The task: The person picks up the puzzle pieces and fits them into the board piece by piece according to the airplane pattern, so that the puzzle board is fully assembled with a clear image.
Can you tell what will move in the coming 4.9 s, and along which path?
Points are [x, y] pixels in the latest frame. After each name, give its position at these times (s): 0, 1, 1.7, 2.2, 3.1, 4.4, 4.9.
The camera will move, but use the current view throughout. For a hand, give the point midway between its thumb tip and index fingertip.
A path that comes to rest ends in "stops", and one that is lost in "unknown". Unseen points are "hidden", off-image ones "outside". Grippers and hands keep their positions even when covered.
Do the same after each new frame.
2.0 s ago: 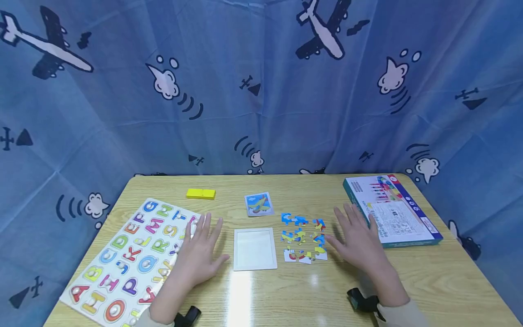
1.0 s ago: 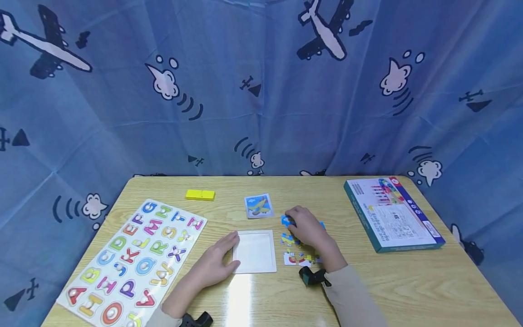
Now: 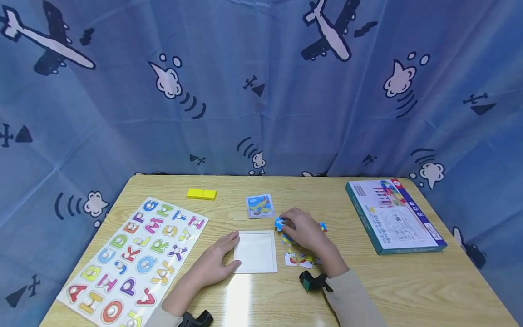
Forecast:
blue sky corner puzzle piece: [279, 224] [248, 240] stops
blue sky edge puzzle piece: [302, 225] [302, 225] [302, 225] [302, 225] hidden [302, 225] [288, 220]
right hand: [288, 222] [259, 235] [253, 236] [251, 238] [284, 220] [311, 223] [298, 219]

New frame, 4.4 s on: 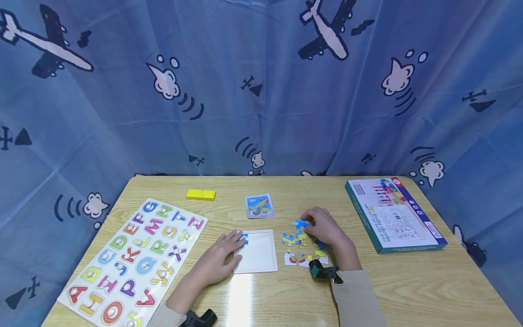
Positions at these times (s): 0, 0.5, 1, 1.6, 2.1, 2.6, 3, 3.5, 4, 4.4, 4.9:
blue sky edge puzzle piece: [302, 224] [288, 219] [268, 227] [254, 237] stops
right hand: [311, 223] [297, 219] [277, 227] [264, 235] [262, 237] [262, 238] [263, 239] [267, 235] [290, 224] [312, 220] [329, 221]

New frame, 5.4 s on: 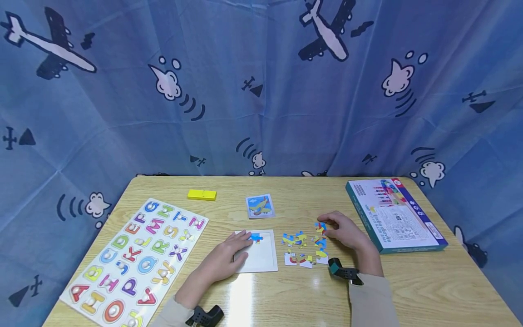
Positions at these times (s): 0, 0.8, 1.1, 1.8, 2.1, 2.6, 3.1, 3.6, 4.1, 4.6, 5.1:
corner puzzle piece with red airplane tail: [320, 227] [315, 222] [298, 223] [270, 234] [266, 237] [265, 238] [264, 238] [264, 235] stops
right hand: [329, 225] [322, 219] [305, 220] [278, 233] [274, 236] [272, 237] [272, 238] [271, 235] [283, 230] [298, 239] [299, 241]

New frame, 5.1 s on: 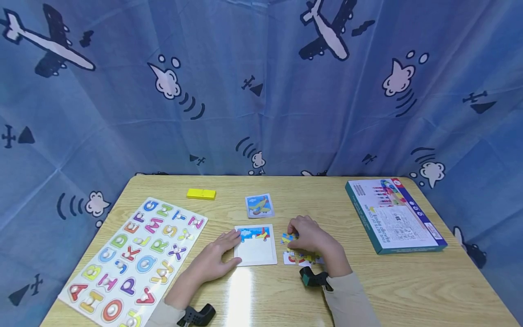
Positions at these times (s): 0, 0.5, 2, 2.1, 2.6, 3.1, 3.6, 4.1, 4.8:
blue puzzle piece with yellow wing stripe: [288, 239] [289, 240] [250, 245] stops
right hand: [298, 241] [299, 242] [260, 242] [258, 243] [253, 242] [254, 243] [254, 244] [257, 241] [295, 228]

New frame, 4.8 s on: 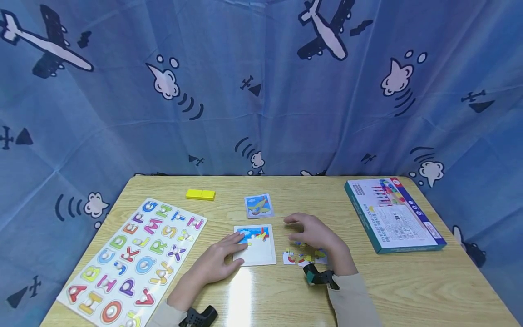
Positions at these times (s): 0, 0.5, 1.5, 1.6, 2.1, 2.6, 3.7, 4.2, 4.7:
yellow airplane body puzzle piece: [301, 238] [301, 239] [299, 238] [299, 237] [285, 233] [266, 237] [254, 244] stops
right hand: [295, 228] [314, 236] [310, 237] [309, 236] [295, 232] [277, 235] [264, 241] stops

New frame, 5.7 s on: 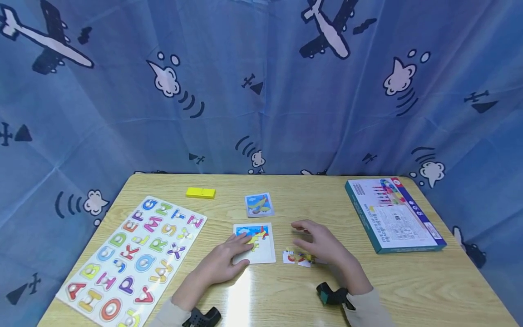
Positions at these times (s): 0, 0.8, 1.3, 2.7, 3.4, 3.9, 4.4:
blue and yellow edge puzzle piece: hidden [320, 242] [320, 242] [288, 241] [265, 241] stops
right hand: [301, 232] [330, 237] [330, 240] [299, 238] [276, 239] stops

